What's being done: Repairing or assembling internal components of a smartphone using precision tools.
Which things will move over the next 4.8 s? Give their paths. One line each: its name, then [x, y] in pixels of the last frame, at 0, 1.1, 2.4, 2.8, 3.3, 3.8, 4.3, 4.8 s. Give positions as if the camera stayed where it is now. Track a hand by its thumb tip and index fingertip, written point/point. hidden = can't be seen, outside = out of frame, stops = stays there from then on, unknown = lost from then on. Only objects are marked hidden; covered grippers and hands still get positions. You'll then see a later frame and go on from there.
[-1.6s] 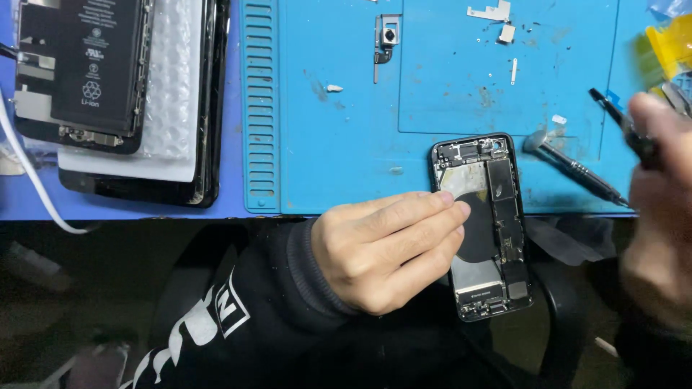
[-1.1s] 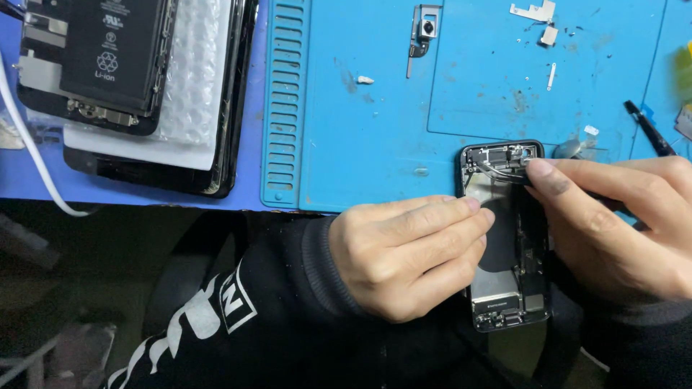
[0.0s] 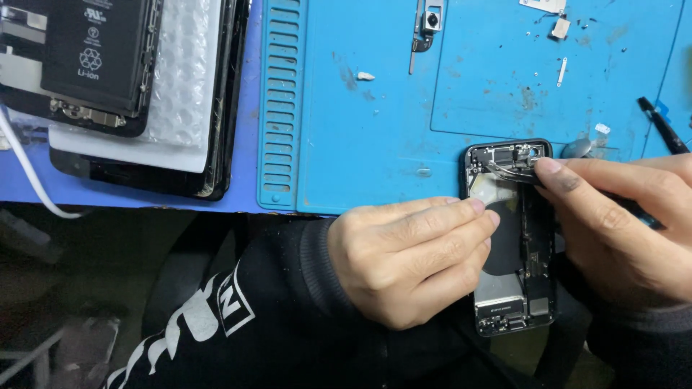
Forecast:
curved black tweezers: [554, 185] [559, 188] outside [617, 149] [608, 157] outside [618, 144] [619, 122]
small black cover plate: [503, 156] [503, 158] [545, 124] [543, 124] [551, 126] [558, 128] [560, 123] [559, 114]
left hand: [460, 247]/[477, 240] [461, 246]/[477, 240] [474, 252]/[489, 242] [470, 252]/[487, 244] [467, 252]/[484, 241] [469, 246]/[489, 242] [471, 254]/[488, 242] [472, 253]/[487, 242]
right hand: [557, 184]/[543, 167] [565, 192]/[537, 167] [659, 138]/[653, 127] [556, 138]/[579, 117] [563, 152]/[569, 117] [639, 152]/[649, 138] [563, 145]/[583, 123] [557, 137]/[575, 105]

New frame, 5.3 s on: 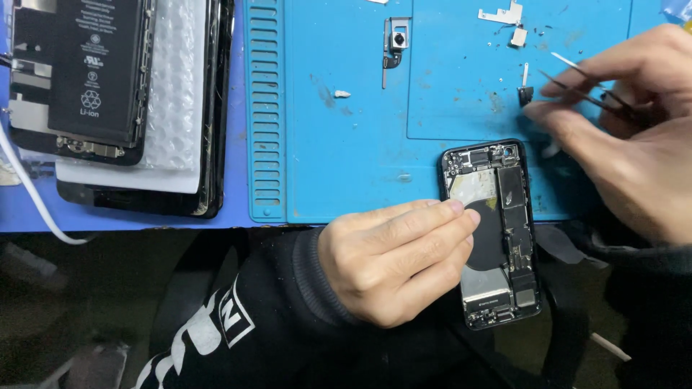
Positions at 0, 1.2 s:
curved black tweezers: [600, 95] [579, 99]
right hand: [550, 109]/[565, 85] [532, 109]/[557, 86]

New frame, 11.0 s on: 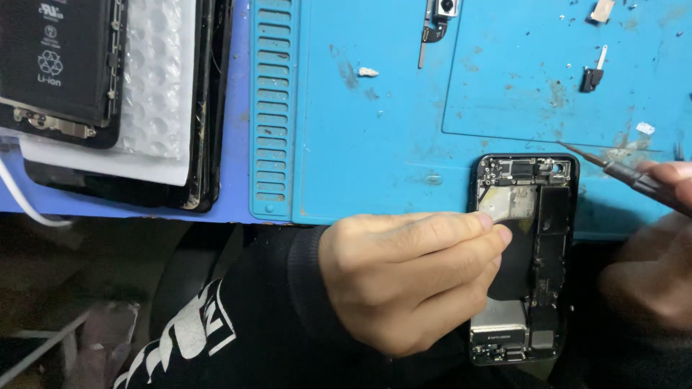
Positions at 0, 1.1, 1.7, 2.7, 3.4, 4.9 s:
opened smartphone chassis: [522, 259] [507, 264] [509, 262] [508, 276] [506, 277] [502, 276]
slim gray precision screwdriver: [640, 180] [606, 167] [607, 164] [603, 158] [599, 151] [594, 158]
left hand: [454, 255]/[473, 254] [443, 262]/[455, 260] [445, 266]/[456, 261] [443, 270]/[469, 264] stops
right hand: [606, 230]/[669, 198] [616, 160]/[628, 178] [635, 162]/[633, 178] [633, 173]/[612, 174] [641, 157]/[640, 124] [664, 168]/[650, 119]

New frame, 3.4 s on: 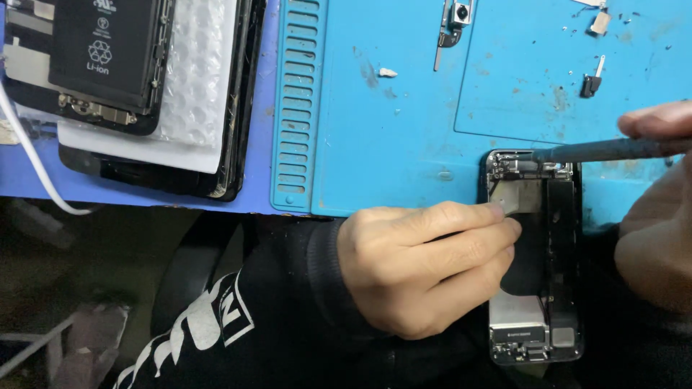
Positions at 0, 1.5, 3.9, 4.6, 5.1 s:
opened smartphone chassis: [533, 257] [530, 257] [547, 261] [531, 244] [531, 250]
slim gray precision screwdriver: [611, 150] [611, 151] [633, 182] stops
black and cream screwdriver with orange collar: hidden hidden outside [629, 198] [644, 199]
left hand: [471, 251]/[492, 246] [471, 257]/[496, 247] [480, 254]/[513, 244] [477, 247]/[499, 237] [482, 252]/[497, 242]
right hand: [652, 155]/[649, 125] [680, 160]/[664, 114] outside [581, 200]/[632, 197] [602, 205]/[643, 202]

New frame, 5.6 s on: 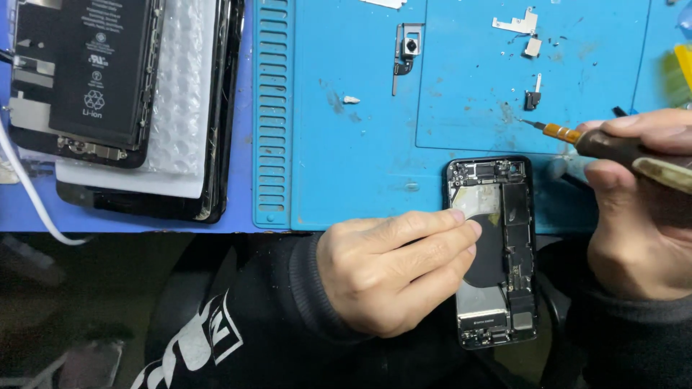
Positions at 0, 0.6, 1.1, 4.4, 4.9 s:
slim gray precision screwdriver: [567, 173] [567, 173] hidden hidden [544, 161]
black and cream screwdriver with orange collar: [616, 152] [608, 149] [606, 162] hidden hidden
right hand: [596, 172]/[638, 159] [579, 157]/[608, 146] [568, 166]/[607, 158] unknown

